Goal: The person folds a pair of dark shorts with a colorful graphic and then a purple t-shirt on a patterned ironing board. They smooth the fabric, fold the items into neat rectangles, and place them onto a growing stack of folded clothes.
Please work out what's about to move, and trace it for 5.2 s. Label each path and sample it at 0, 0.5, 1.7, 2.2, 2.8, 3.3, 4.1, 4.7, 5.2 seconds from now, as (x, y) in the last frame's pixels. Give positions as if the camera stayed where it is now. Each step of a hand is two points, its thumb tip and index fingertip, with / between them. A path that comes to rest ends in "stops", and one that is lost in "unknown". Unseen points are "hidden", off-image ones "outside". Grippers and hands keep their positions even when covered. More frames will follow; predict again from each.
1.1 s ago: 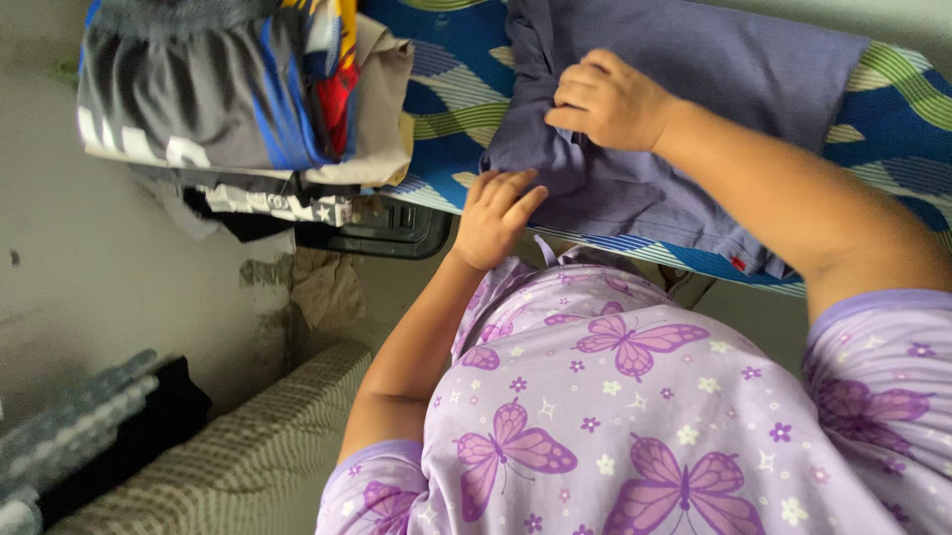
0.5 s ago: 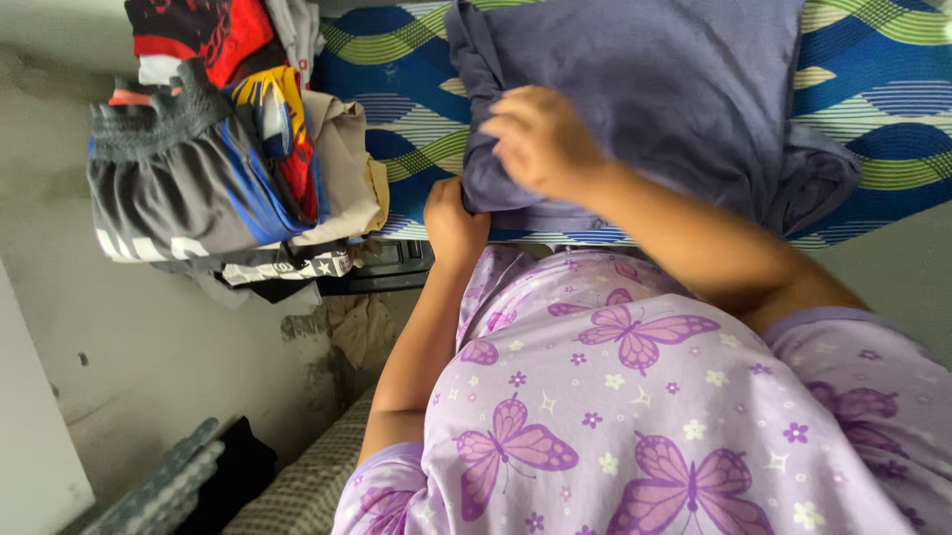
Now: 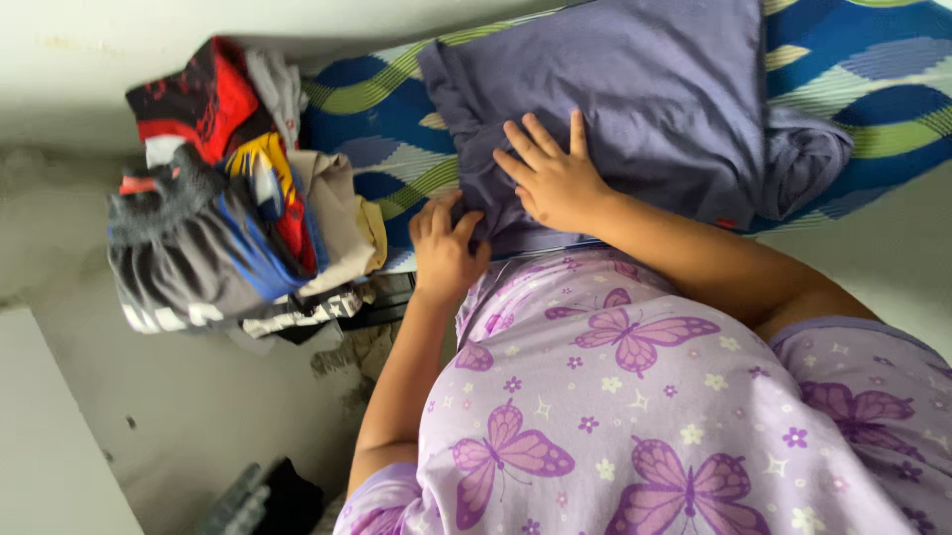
purple t-shirt: (617, 119) (572, 137) (623, 130) (633, 107) (606, 98) (583, 113) (610, 100) (583, 100) (582, 90)
left hand: (480, 241)/(477, 217) (531, 214)/(515, 160) (708, 178)/(711, 182) (672, 179)/(659, 163) (700, 174)/(694, 155) (569, 204)/(578, 193) (571, 146)/(562, 125) (559, 61)/(527, 65) (572, 105)/(529, 72)
right hand: (516, 197)/(497, 158) (661, 149)/(665, 114) (763, 61)/(749, 52) (735, 103)/(725, 92) outside unknown

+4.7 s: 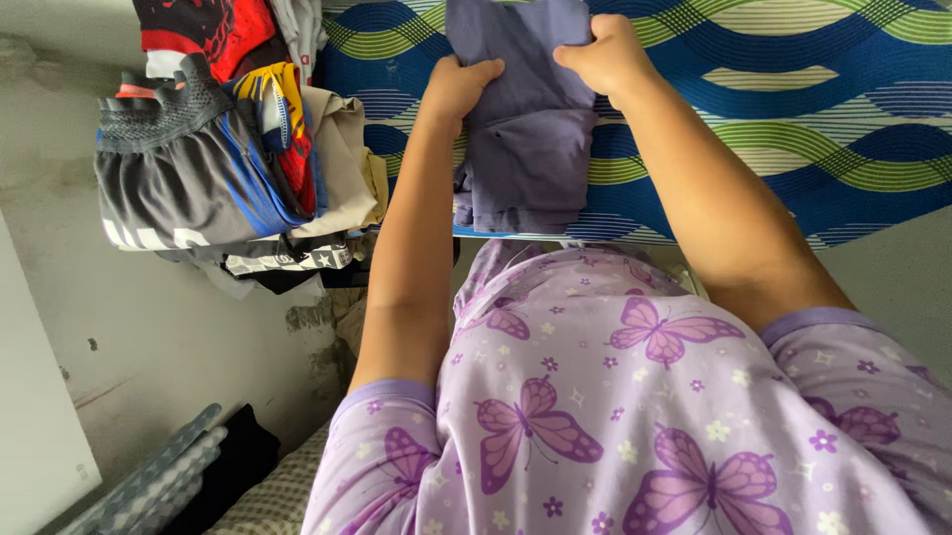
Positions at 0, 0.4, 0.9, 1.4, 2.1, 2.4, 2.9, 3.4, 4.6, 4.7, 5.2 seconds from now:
purple t-shirt: (525, 104) (515, 94) (518, 53) (558, 12) (557, 108) (556, 88) (556, 87) (572, 95) (568, 106) (568, 103) (574, 141)
left hand: (499, 61)/(477, 59) (500, 108)/(469, 67) (478, 12)/outside (473, 53)/(469, 30) (507, 159)/(516, 139) (492, 83)/(493, 77) (489, 80)/(488, 79) (519, 95)/(507, 64) (587, 120)/(576, 63) (567, 117)/(563, 68) (537, 143)/(519, 142)
right hand: (558, 53)/(574, 42) (549, 89)/(555, 48) (584, 8)/outside unknown

